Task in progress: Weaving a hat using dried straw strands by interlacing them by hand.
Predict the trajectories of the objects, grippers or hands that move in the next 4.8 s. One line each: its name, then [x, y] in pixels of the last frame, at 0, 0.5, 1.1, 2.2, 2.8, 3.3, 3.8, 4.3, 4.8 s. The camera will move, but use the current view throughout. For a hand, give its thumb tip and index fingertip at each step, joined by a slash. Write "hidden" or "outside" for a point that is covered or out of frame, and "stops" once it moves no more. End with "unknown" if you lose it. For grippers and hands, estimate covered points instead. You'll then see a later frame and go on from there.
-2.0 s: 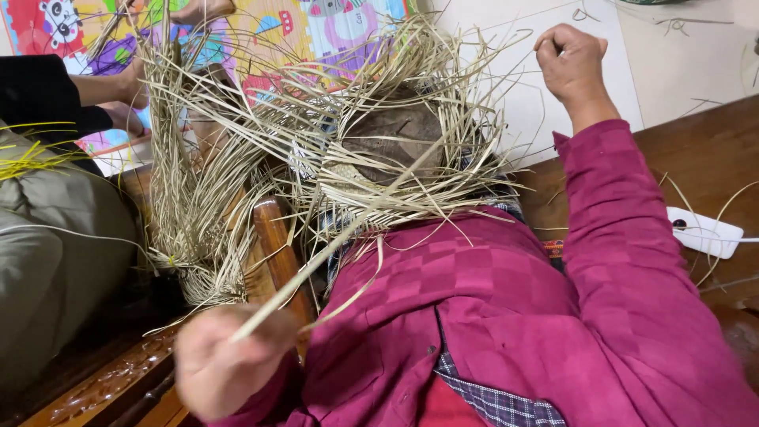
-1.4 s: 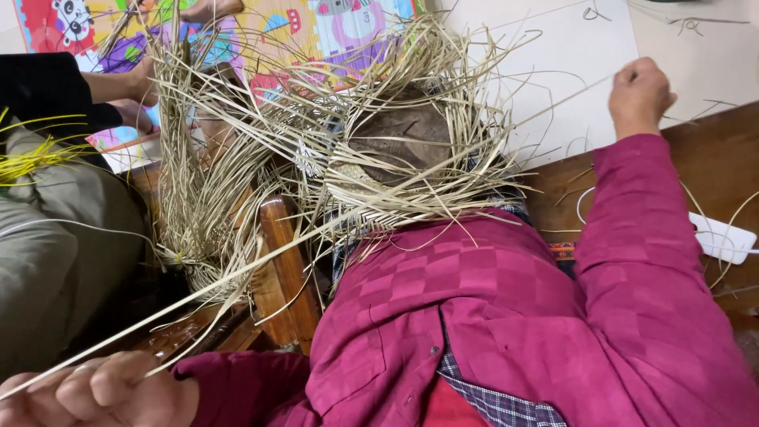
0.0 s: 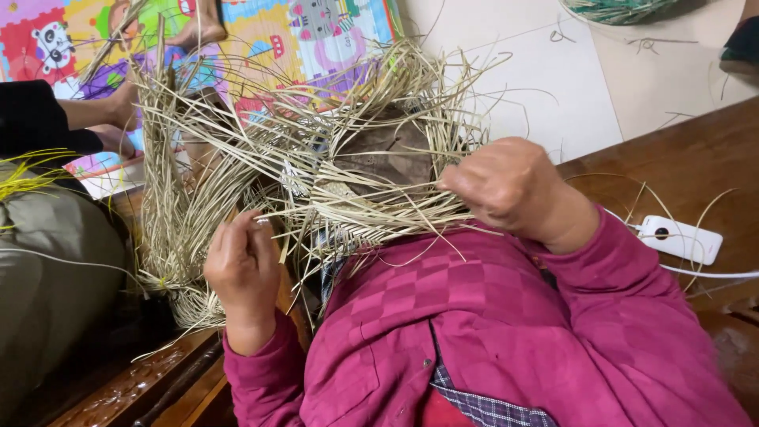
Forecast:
partly woven straw hat on a wooden form: [382, 160] [379, 162] [370, 157] [362, 164] [339, 172] [344, 160] [327, 188] [352, 157] [365, 172]
left hand: [254, 226]/[262, 215] [287, 218]/[294, 209] [335, 212]/[339, 198] [306, 244]/[311, 249] [263, 276]/[290, 261] [277, 297]/[287, 283] [241, 315]/[273, 303] [281, 307]/[294, 290] [280, 303]/[291, 299]

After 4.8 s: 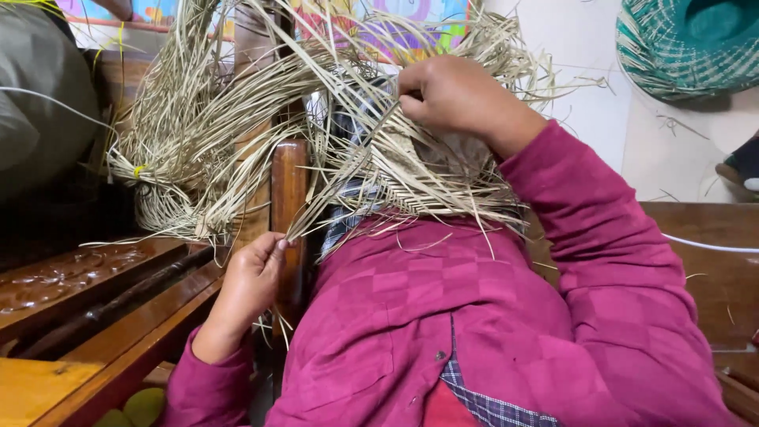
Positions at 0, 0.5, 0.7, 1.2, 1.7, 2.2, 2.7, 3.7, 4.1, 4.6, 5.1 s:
partly woven straw hat on a wooden form: [429, 148] [434, 147] [434, 149] [445, 140] [455, 117] [447, 109] [445, 108] [440, 114] [443, 113] stops
left hand: [286, 246]/[298, 246] [291, 197]/[281, 175] [358, 156]/[345, 140] [371, 142]/[369, 150] [385, 143]/[383, 148] [390, 140]/[388, 145] [389, 133]/[386, 139] [388, 133]/[384, 135] [386, 135]/[381, 137] [383, 136]/[385, 138] [382, 134]/[379, 135]
right hand: [411, 97]/[412, 110] [406, 102]/[410, 113] [406, 103]/[410, 113] [455, 53]/[455, 57] [427, 91]/[428, 94] [401, 98]/[401, 103] [428, 148]/[438, 154] [384, 116]/[382, 116] [381, 119]/[379, 112] [393, 125]/[391, 126] [373, 111]/[374, 97]

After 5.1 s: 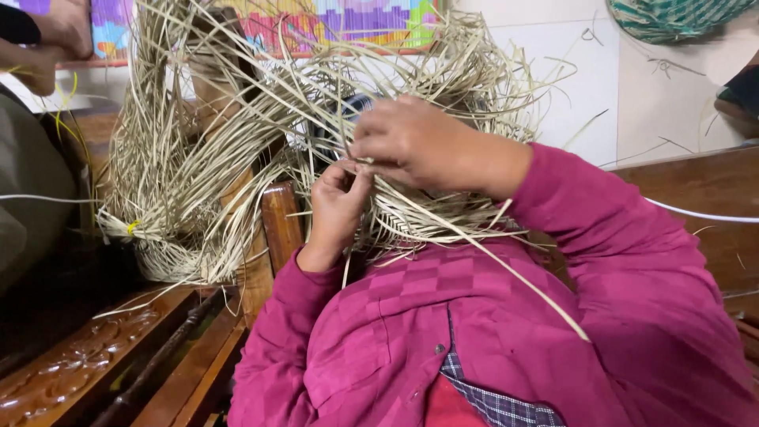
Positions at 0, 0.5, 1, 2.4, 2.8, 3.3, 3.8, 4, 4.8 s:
partly woven straw hat on a wooden form: [433, 148] [435, 153] [440, 152] [445, 154] [441, 154] [439, 152] [438, 144] [442, 152] [462, 152]
left hand: [371, 173]/[368, 174] [371, 173]/[376, 174] [367, 174]/[365, 172] [356, 150]/[356, 166] [347, 143]/[351, 166] [351, 141]/[352, 165] [348, 141]/[349, 163] [347, 140]/[347, 166] [337, 143]/[341, 154]
right hand: [357, 171]/[356, 155] [368, 167]/[370, 163] [349, 172]/[350, 165] [370, 200]/[378, 181] [362, 193]/[376, 168] [391, 187]/[396, 170] [415, 181]/[406, 168] [430, 197]/[424, 181] [533, 192]/[533, 195]

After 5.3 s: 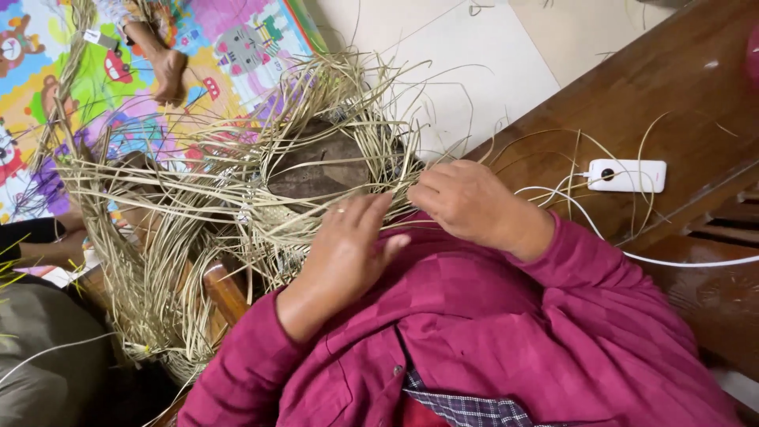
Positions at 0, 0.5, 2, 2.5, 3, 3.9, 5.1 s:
partly woven straw hat on a wooden form: [314, 176] [318, 171] [327, 164] [325, 169] [322, 174] [322, 174] [327, 180]
left hand: [399, 235]/[388, 194] [378, 208]/[383, 209] [373, 224]/[371, 219] [273, 347]/[256, 355] unknown
right hand: [416, 195]/[422, 195] [450, 169]/[451, 174] [385, 212]/[371, 206] [465, 103]/[454, 101] [492, 92]/[480, 95] [532, 224]/[531, 224] [279, 219]/[272, 216]

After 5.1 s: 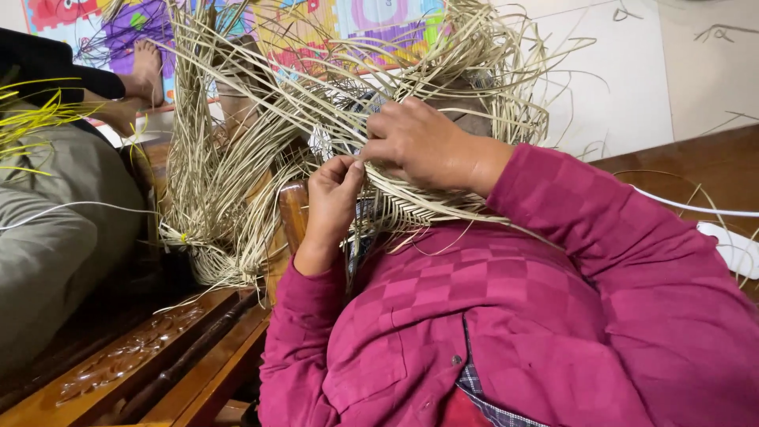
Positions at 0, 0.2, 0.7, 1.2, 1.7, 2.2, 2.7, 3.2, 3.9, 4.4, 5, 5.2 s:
left hand: [362, 164]/[368, 167] [362, 160]/[370, 164] [364, 159]/[372, 163] [366, 162]/[372, 166] [366, 160]/[373, 160] [359, 154]/[364, 159] [369, 123]/[367, 135] [382, 128]/[372, 139] [381, 127]/[377, 137] [389, 126]/[383, 125] stops
right hand: [379, 158]/[375, 154] [372, 164]/[375, 149] [385, 157]/[381, 146] [369, 152]/[367, 145] [379, 158]/[378, 163] [352, 127]/[355, 104] [399, 128]/[405, 111] [399, 134]/[410, 132] [367, 95]/[370, 90] unknown

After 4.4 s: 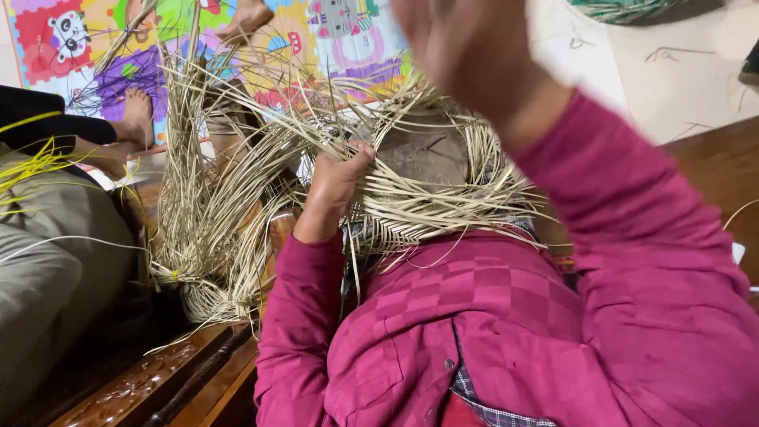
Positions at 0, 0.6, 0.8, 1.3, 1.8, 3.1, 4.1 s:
left hand: [376, 149]/[371, 148] [378, 151]/[370, 152] [379, 152]/[373, 153] [384, 176]/[380, 178] [383, 184]/[378, 182] [392, 172]/[389, 163] [381, 217]/[373, 211]

